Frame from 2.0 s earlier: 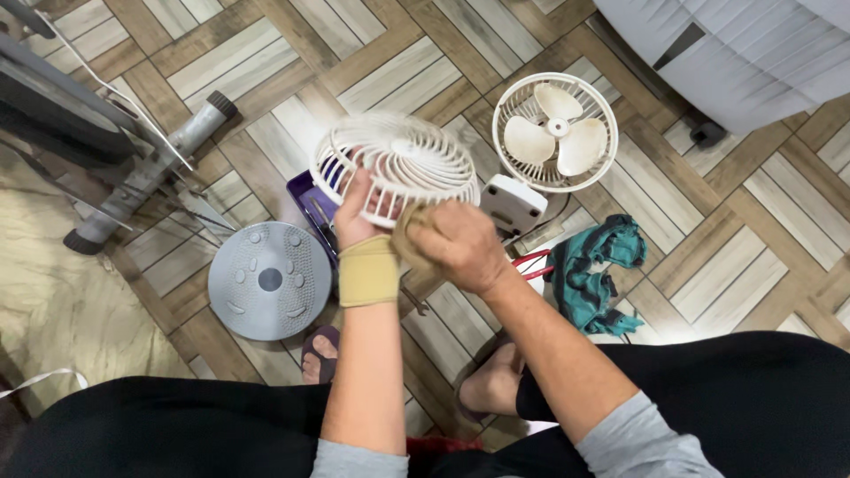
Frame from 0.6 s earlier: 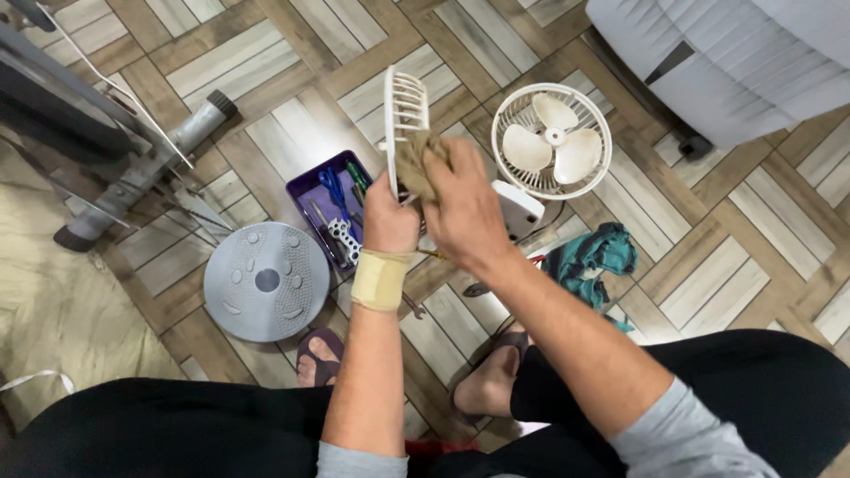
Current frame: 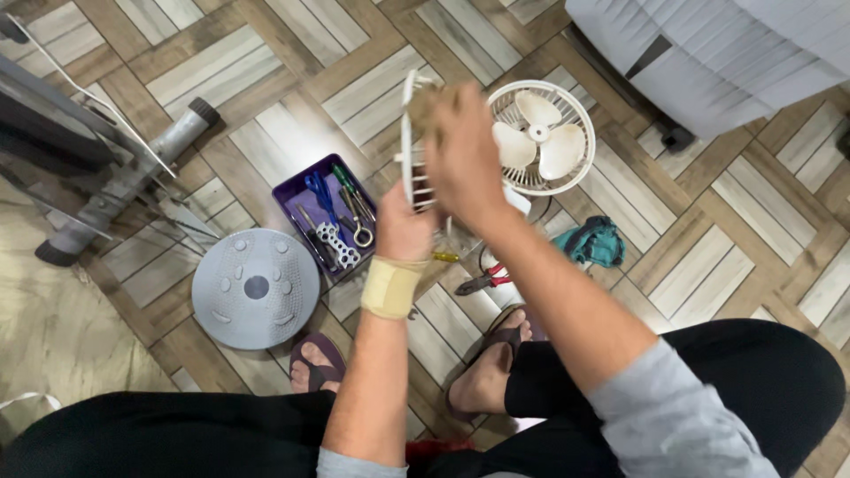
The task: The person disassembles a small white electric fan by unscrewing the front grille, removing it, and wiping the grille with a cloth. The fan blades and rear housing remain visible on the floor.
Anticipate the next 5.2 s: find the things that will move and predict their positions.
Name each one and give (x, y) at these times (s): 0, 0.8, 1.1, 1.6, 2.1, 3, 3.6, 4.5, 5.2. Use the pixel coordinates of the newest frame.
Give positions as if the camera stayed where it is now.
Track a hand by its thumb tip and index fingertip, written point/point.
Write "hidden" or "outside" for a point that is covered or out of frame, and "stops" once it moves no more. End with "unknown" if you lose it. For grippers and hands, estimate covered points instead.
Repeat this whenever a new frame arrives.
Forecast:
white round fan grille: (418, 149) (433, 175) (454, 162) (407, 146) (428, 174) (455, 177) (455, 176) (421, 175) (444, 185)
olive-brown cloth: (426, 113) (436, 115) (469, 90) (442, 146) (438, 130) (497, 165) (502, 161) (461, 156) (493, 199)
left hand: (448, 204)/(443, 176) (455, 219)/(455, 202) (455, 224)/(466, 205) (436, 205)/(434, 151) (445, 204)/(442, 169) (454, 228)/(457, 183) (445, 199)/(432, 172) (427, 180)/(411, 181) (423, 179)/(409, 181)
right hand: (437, 135)/(426, 102) (447, 127)/(445, 93) (446, 115)/(465, 90) (446, 163)/(447, 135) (439, 140)/(438, 127) (490, 91)/(478, 89) (499, 120)/(496, 129) (465, 149)/(468, 155) (498, 125)/(485, 137)

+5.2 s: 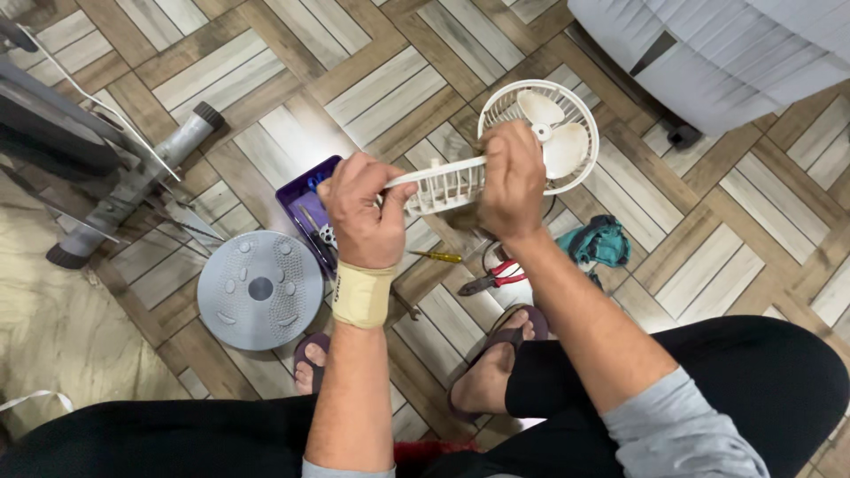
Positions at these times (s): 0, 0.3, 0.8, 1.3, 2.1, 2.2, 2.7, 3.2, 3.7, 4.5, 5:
white round fan grille: (436, 186) (438, 186) (448, 193) (421, 186) (421, 181) (408, 175) (421, 171) (417, 135) (395, 152) (412, 126) (415, 135)
olive-brown cloth: (486, 199) (488, 187) (479, 189) (468, 170) (462, 161) (463, 157) (532, 143) (414, 170) (426, 122) (446, 97) (494, 204)
left hand: (414, 181)/(400, 183) (401, 186)/(389, 186) (449, 198)/(439, 190) (420, 194)/(413, 192) (414, 192)/(405, 191) (413, 190)/(405, 191) (395, 182)/(389, 179) (364, 179)/(372, 177) (388, 188)/(380, 178) (420, 200)/(414, 183) (476, 223)/(437, 170)
right hand: (489, 123)/(477, 135) (497, 137)/(483, 146) (489, 147)/(486, 165) (462, 158)/(454, 156) (460, 148)/(446, 137) (442, 168)/(434, 155) (570, 135)/(554, 118) (406, 179)/(414, 141) (427, 157)/(429, 136) (448, 101)/(450, 83) (488, 149)/(491, 138)

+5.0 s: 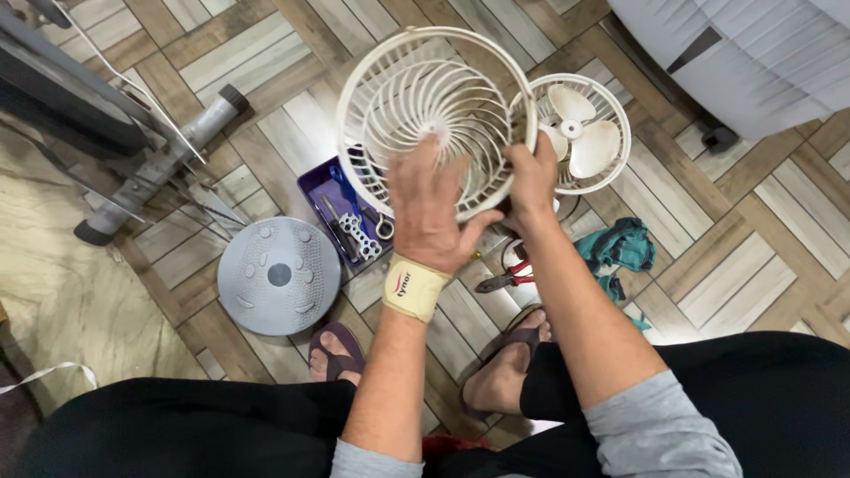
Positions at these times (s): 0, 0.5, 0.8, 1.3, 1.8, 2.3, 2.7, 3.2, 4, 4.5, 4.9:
white round fan grille: (436, 126) (428, 138) (435, 132) (439, 130) (458, 127) (477, 130) (502, 157) (483, 162) (473, 170) (484, 179) (473, 180)
olive-brown cloth: (513, 199) (569, 151) (448, 137) (452, 136) (439, 156) (424, 155) (456, 153) (453, 166) (461, 205) (456, 196) (449, 203)
left hand: (494, 217)/(459, 161) (388, 200)/(380, 160) (400, 198)/(389, 152) (396, 192)/(377, 144) (413, 194)/(397, 144) (418, 170)/(413, 146) (451, 176)/(441, 150) (430, 162)/(422, 145) (419, 183)/(415, 159) (436, 196)/(429, 165) (419, 199)/(414, 162)
right hand: (509, 144)/(512, 132) (608, 127)/(589, 108) (456, 160)/(457, 143) (450, 151)/(451, 138) (440, 176)/(436, 166) (430, 180)/(424, 172) (452, 182)/(452, 175) (455, 175)/(461, 144) (458, 202)/(465, 192) (454, 187)/(463, 178) (448, 198)/(458, 188)

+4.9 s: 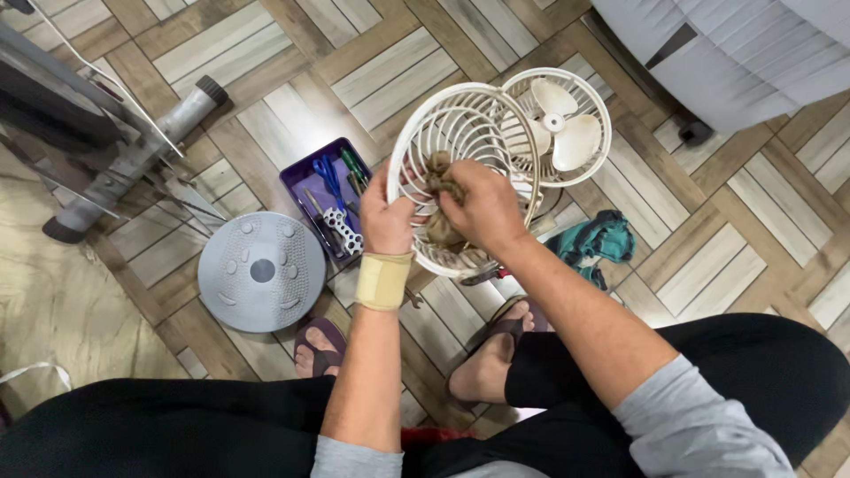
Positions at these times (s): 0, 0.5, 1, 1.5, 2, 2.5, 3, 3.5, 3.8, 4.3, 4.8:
white round fan grille: (465, 177) (463, 179) (444, 152) (452, 160) (435, 166) (448, 148) (447, 140) (444, 145) (439, 138) (433, 147) (477, 137)
olive-brown cloth: (442, 199) (446, 205) (426, 178) (423, 204) (444, 196) (469, 176) (444, 183) (424, 208) (430, 191) (415, 214) (442, 175)
left hand: (411, 195)/(407, 158) (411, 193)/(407, 155) (388, 187)/(381, 138) (391, 175)/(387, 147) (377, 171)/(367, 140) (398, 165)/(369, 127) (398, 166)/(362, 130) (399, 184)/(369, 128) (395, 184)/(365, 127) (377, 186)/(354, 127) (422, 187)/(395, 134)
right hand: (441, 194)/(451, 184) (448, 199)/(455, 188) (434, 189)/(434, 176) (423, 205)/(417, 191) (448, 208)/(444, 192) (463, 177)/(457, 164) (442, 199)/(445, 185) (434, 215)/(434, 201) (430, 207)/(433, 194) (426, 240)/(428, 225) (426, 217)/(438, 189)

